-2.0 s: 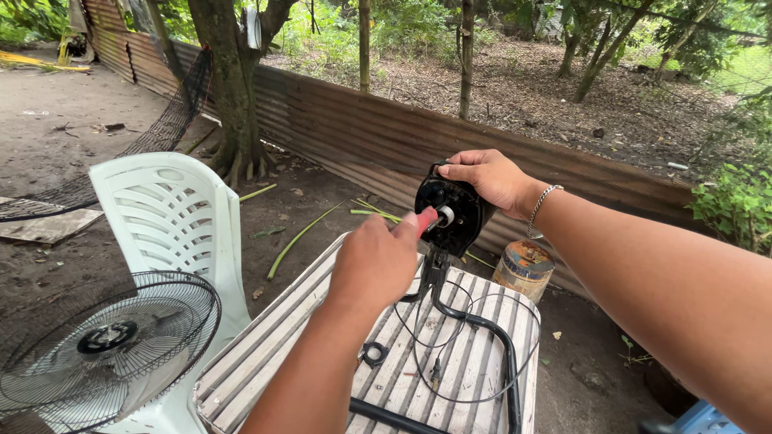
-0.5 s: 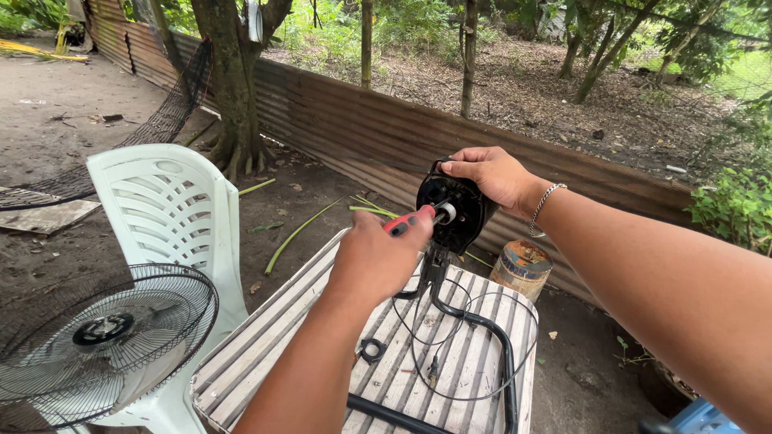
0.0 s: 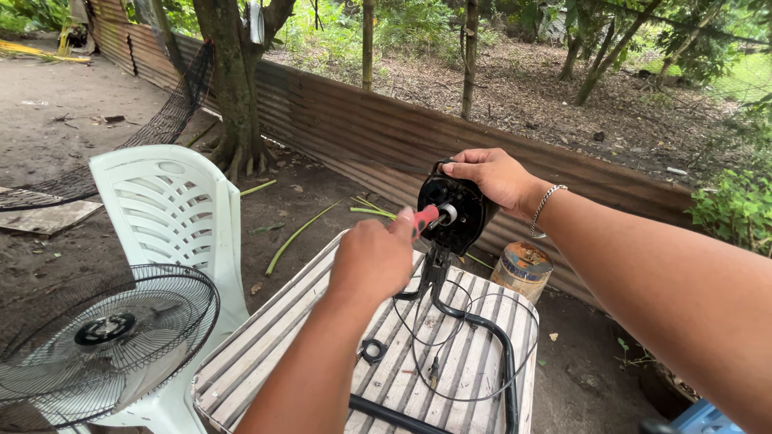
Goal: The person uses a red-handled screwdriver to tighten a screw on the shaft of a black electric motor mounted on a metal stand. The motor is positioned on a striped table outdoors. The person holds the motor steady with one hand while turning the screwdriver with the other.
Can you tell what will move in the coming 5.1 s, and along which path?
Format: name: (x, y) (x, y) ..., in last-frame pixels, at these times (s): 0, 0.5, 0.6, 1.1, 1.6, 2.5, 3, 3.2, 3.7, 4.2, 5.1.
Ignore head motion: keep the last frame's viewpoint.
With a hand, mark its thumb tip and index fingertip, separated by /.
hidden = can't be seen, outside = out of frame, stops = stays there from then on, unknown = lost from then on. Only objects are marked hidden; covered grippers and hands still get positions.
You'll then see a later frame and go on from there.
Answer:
red-handled screwdriver: (423, 218) (419, 220) (420, 221) (421, 221) (423, 218) (420, 229) (395, 237) (399, 235) (403, 233) (403, 226) (403, 227)
left hand: (409, 213)/(397, 250) (427, 213)/(382, 238) (420, 222)/(385, 232) (407, 216)/(398, 247) (417, 221)/(378, 237) (433, 233)/(412, 248) (406, 241)/(385, 248) (409, 239)/(390, 248) (411, 242)/(393, 250) (402, 232)/(387, 244) (405, 227)/(370, 246)

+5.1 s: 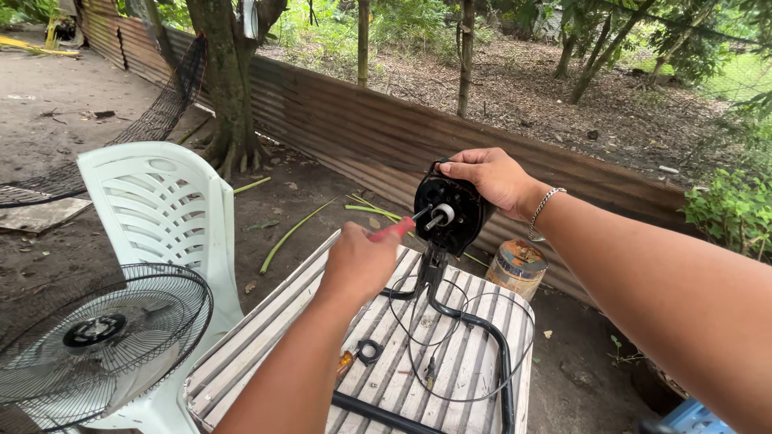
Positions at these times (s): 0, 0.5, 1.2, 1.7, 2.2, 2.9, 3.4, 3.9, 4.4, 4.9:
left hand: (401, 228)/(366, 246) (367, 210)/(360, 244) (369, 213)/(354, 234) (364, 215)/(353, 246) (380, 223)/(357, 231) (365, 218)/(352, 238) (374, 224)/(349, 232) (366, 212)/(345, 233) (371, 222)/(356, 242) (360, 219)/(351, 248)
right hand: (444, 167)/(443, 176) (444, 169)/(441, 177) (444, 169)/(441, 177) (445, 170)/(441, 177) (445, 170)/(441, 177) (444, 168)/(441, 176) (444, 168)/(442, 176) (443, 168)/(439, 175) (471, 263)/(468, 265) (396, 229)/(384, 228)

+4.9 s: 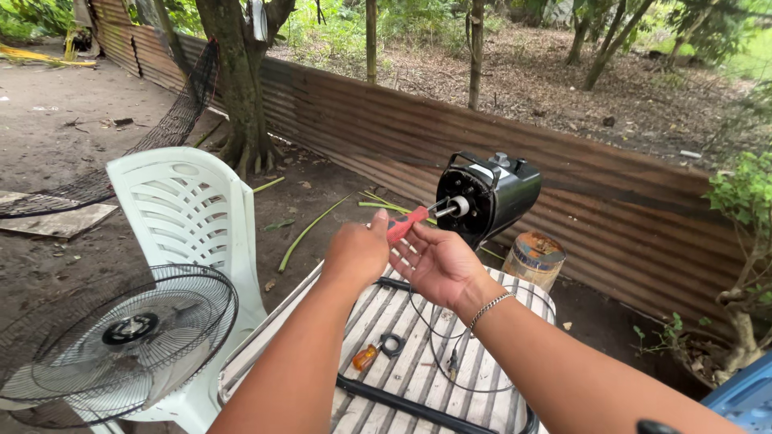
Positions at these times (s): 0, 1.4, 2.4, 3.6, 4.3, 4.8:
red-handled screwdriver: (409, 222) (409, 221) (406, 234) (421, 229) (416, 227) (419, 237)
left hand: (380, 212)/(372, 240) (376, 206)/(391, 256) (395, 227)/(390, 263) (410, 232)/(403, 262) (405, 229)/(400, 260) (405, 225)/(403, 264)
right hand: (416, 220)/(404, 220) (428, 229)/(413, 230) (412, 217)/(403, 226) (427, 221)/(422, 233) (430, 219)/(415, 225) (429, 220)/(424, 222)

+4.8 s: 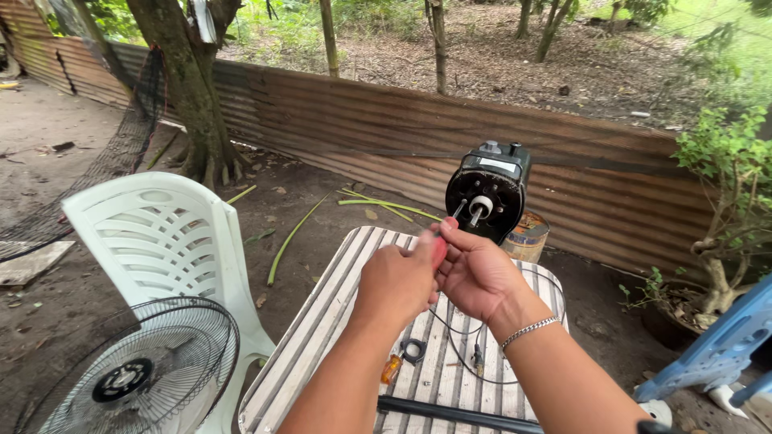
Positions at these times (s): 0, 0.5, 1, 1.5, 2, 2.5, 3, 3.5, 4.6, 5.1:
left hand: (430, 233)/(429, 273) (443, 230)/(434, 265) (422, 228)/(440, 264) (438, 231)/(436, 263) (418, 222)/(436, 260) (444, 235)/(446, 264) (431, 232)/(435, 280) (443, 247)/(416, 257) (452, 239)/(406, 248) (438, 244)/(428, 280)
right hand: (447, 222)/(442, 225) (461, 219)/(435, 231) (452, 217)/(430, 223) (451, 215)/(444, 225) (448, 217)/(438, 222) (455, 212)/(441, 223) (454, 221)/(450, 222) (466, 222)/(448, 228) (456, 224)/(452, 226) (454, 230)/(442, 228)

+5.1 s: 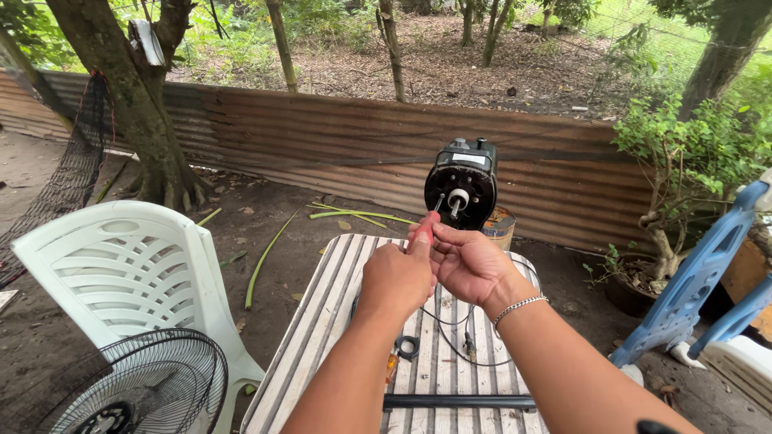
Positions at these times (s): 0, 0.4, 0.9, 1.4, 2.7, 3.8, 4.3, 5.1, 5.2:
left hand: (426, 237)/(418, 274) (439, 243)/(406, 257) (420, 229)/(428, 267) (426, 231)/(424, 268) (426, 230)/(427, 269) (434, 237)/(411, 249) (424, 229)/(427, 265) (423, 228)/(420, 252) (421, 227)/(430, 259)

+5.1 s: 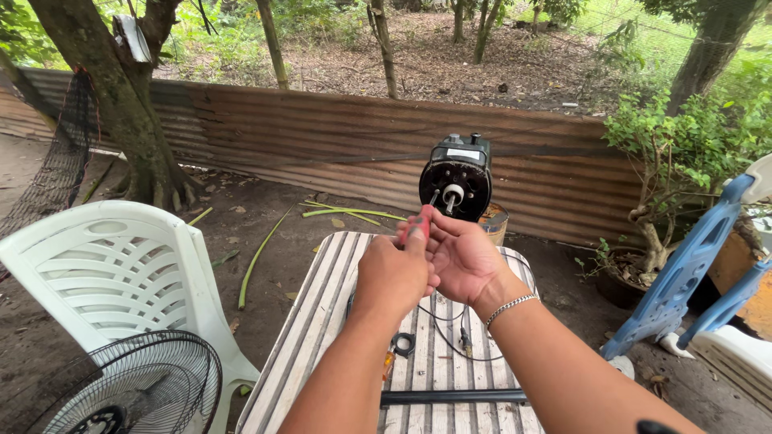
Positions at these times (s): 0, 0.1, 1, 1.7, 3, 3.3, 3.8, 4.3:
left hand: (419, 227)/(416, 251) (417, 226)/(426, 258) (420, 229)/(410, 255) (419, 224)/(417, 255) (415, 219)/(415, 260) (418, 226)/(421, 262) (432, 242)/(408, 253) (415, 220)/(416, 253)
right hand: (435, 210)/(414, 219) (433, 216)/(415, 220) (442, 227)/(419, 230) (435, 222)/(410, 226) (434, 219)/(416, 221) (438, 213)/(416, 224) (430, 210)/(412, 226) (431, 218)/(406, 224)

